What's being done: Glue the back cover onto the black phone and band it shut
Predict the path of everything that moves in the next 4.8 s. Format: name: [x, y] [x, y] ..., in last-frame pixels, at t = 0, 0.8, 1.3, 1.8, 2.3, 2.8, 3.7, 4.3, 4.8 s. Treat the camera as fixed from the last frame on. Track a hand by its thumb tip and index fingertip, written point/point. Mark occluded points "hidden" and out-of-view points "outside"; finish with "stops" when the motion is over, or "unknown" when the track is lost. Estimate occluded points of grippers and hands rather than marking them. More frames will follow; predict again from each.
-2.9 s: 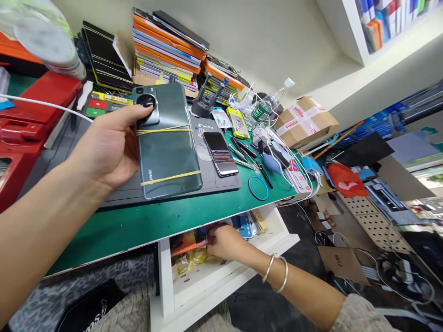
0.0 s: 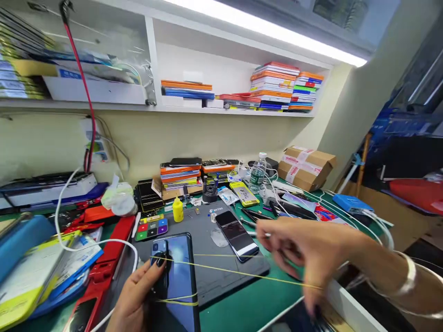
black phone with glossy back cover: hidden hidden [209, 199] [243, 238] [214, 257] [192, 246] [190, 245] [190, 245] [182, 254]
yellow rubber band: [225, 268] [234, 218] [238, 198] [225, 215] [206, 241] [187, 238] hidden hidden [181, 242]
right hand: [290, 316]/[259, 252] [216, 277]/[219, 268] [238, 193]/[238, 208] [261, 213]/[256, 213] [218, 248]/[219, 245] [204, 234]/[206, 245] [194, 242]/[191, 240] [197, 241]/[191, 238] [212, 225]/[207, 214]

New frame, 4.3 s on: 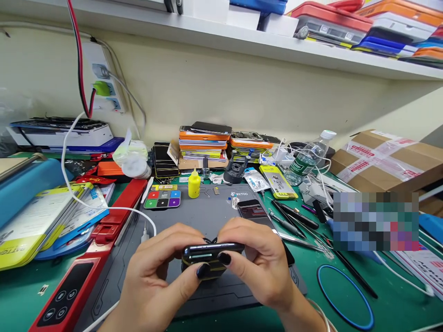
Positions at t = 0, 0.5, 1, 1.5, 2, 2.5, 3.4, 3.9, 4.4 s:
black phone with glossy back cover: [210, 261] [194, 261] [188, 254] [190, 254] [190, 249] [193, 271] [182, 324] [195, 265] [204, 223]
yellow rubber band: hidden [196, 242] [192, 229] [193, 230] [196, 219] [201, 243] [187, 265] [186, 211] [184, 167]
yellow rubber band: hidden hidden hidden hidden outside outside [198, 273] [205, 246] [213, 222]
left hand: [202, 257]/[210, 251] [179, 236]/[181, 232] [177, 231]/[176, 212] [177, 227]/[178, 216] [187, 219]/[190, 209] [191, 245]/[197, 232] [185, 254]/[185, 243] unknown
right hand: [221, 255]/[213, 252] [251, 240]/[243, 215] outside outside outside outside/[247, 289] outside/[198, 260] unknown

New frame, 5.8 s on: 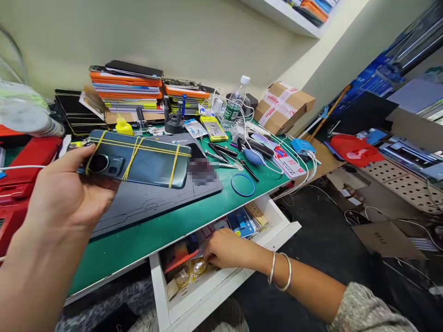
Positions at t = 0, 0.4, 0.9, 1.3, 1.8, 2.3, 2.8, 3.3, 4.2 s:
black phone with glossy back cover: [137, 160] [132, 160] [119, 160] [129, 165] [131, 160] [129, 176] [138, 177] [155, 167] [160, 177]
yellow rubber band: [96, 150] [87, 155] [72, 174] [84, 177] [82, 177] [82, 189] [97, 188] hidden hidden
yellow rubber band: [140, 148] [134, 145] [116, 145] [125, 151] [126, 145] [126, 162] [135, 166] [141, 161] hidden
yellow rubber band: hidden hidden hidden hidden hidden [188, 237] [187, 170] [166, 158] [171, 177]
left hand: [98, 146]/[101, 135] [88, 151]/[94, 138] [74, 171]/[82, 157] [84, 176]/[87, 165] [79, 172]/[84, 158] [82, 186]/[84, 176] [101, 189]/[107, 173] [145, 173]/[142, 142] [166, 168]/[170, 169]
right hand: [211, 260]/[205, 263] [202, 264]/[201, 263] [197, 269]/[201, 265] [203, 269]/[204, 266] [194, 274]/[196, 267] [198, 237]/[198, 233] [172, 170]/[172, 170] [167, 160]/[179, 167] [165, 200]/[167, 174]

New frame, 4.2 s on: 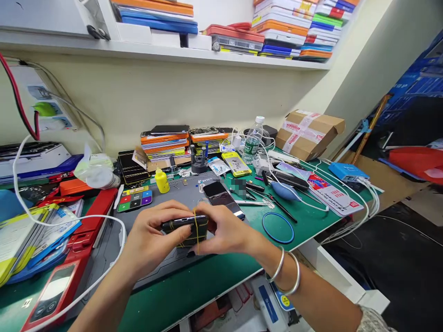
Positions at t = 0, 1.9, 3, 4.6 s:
black phone with glossy back cover: [187, 230] [181, 217] [170, 236] [162, 243]
yellow rubber band: hidden hidden [159, 229] [152, 243]
yellow rubber band: [197, 228] [186, 219] [189, 214] [169, 235]
white drawer: [267, 302] [267, 302] hidden [274, 312]
right hand: [191, 255]/[193, 224] [185, 248]/[188, 236] [177, 231]/[173, 211] outside

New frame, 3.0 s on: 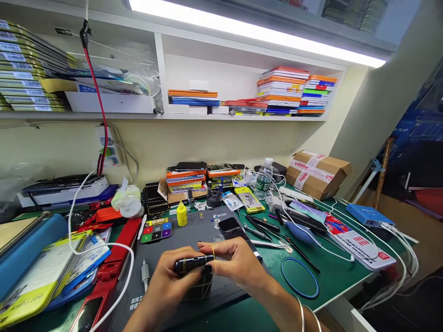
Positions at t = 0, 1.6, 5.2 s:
black phone with glossy back cover: [195, 276] [175, 286] [190, 290]
yellow rubber band: [185, 267] [168, 285] [176, 286]
yellow rubber band: [213, 254] [184, 277] [194, 289]
left hand: [205, 265]/[208, 266] [174, 243]/[186, 250] [156, 304]/[156, 284]
right hand: [203, 270]/[196, 250] outside [180, 216]/[185, 209]

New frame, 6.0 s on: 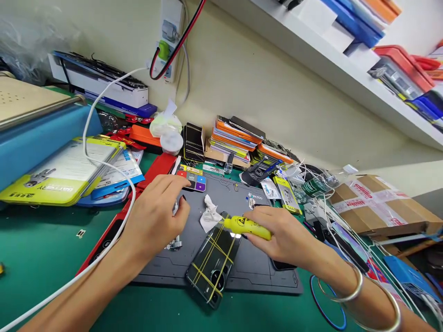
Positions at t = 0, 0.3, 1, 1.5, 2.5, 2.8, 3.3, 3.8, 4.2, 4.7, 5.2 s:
black phone with glossy back cover: [215, 260] [215, 260] [215, 260] [215, 260] [252, 244] [260, 251] [260, 254] [267, 258] [264, 253] [259, 254] [263, 252]
yellow rubber band: [208, 255] [208, 255] [208, 255] [217, 249] [240, 233] [253, 239] [258, 244] [263, 249] [261, 247] [260, 245] [258, 243]
yellow rubber band: [222, 266] [222, 266] [222, 266] [222, 266] [268, 250] [276, 256] hidden hidden hidden hidden hidden
small yellow squeeze bottle: [248, 227] [248, 229] [232, 181] [224, 183] stops
crumpled white wipe: [210, 215] [210, 215] [210, 215] [206, 218] [295, 234] [287, 235] [280, 246] [289, 244] [272, 243] [274, 247] [293, 246]
left hand: [179, 194]/[189, 185] [179, 194]/[189, 184] [196, 212]/[200, 203] [223, 264]/[215, 246] [267, 242]/[251, 228] [268, 249]/[270, 241] [270, 249]/[274, 241] [271, 252]/[283, 240] [267, 253]/[283, 240] [265, 252]/[277, 241] [283, 257]/[263, 232]
right hand: [246, 231]/[244, 226] [248, 231]/[245, 226] [228, 185]/[232, 175] [219, 211]/[216, 211] [318, 239]/[335, 244] [303, 236]/[298, 230] [284, 249]/[289, 248] [285, 250]/[289, 250] [284, 254]/[289, 251] [287, 252]/[291, 249] [295, 244]/[297, 244]

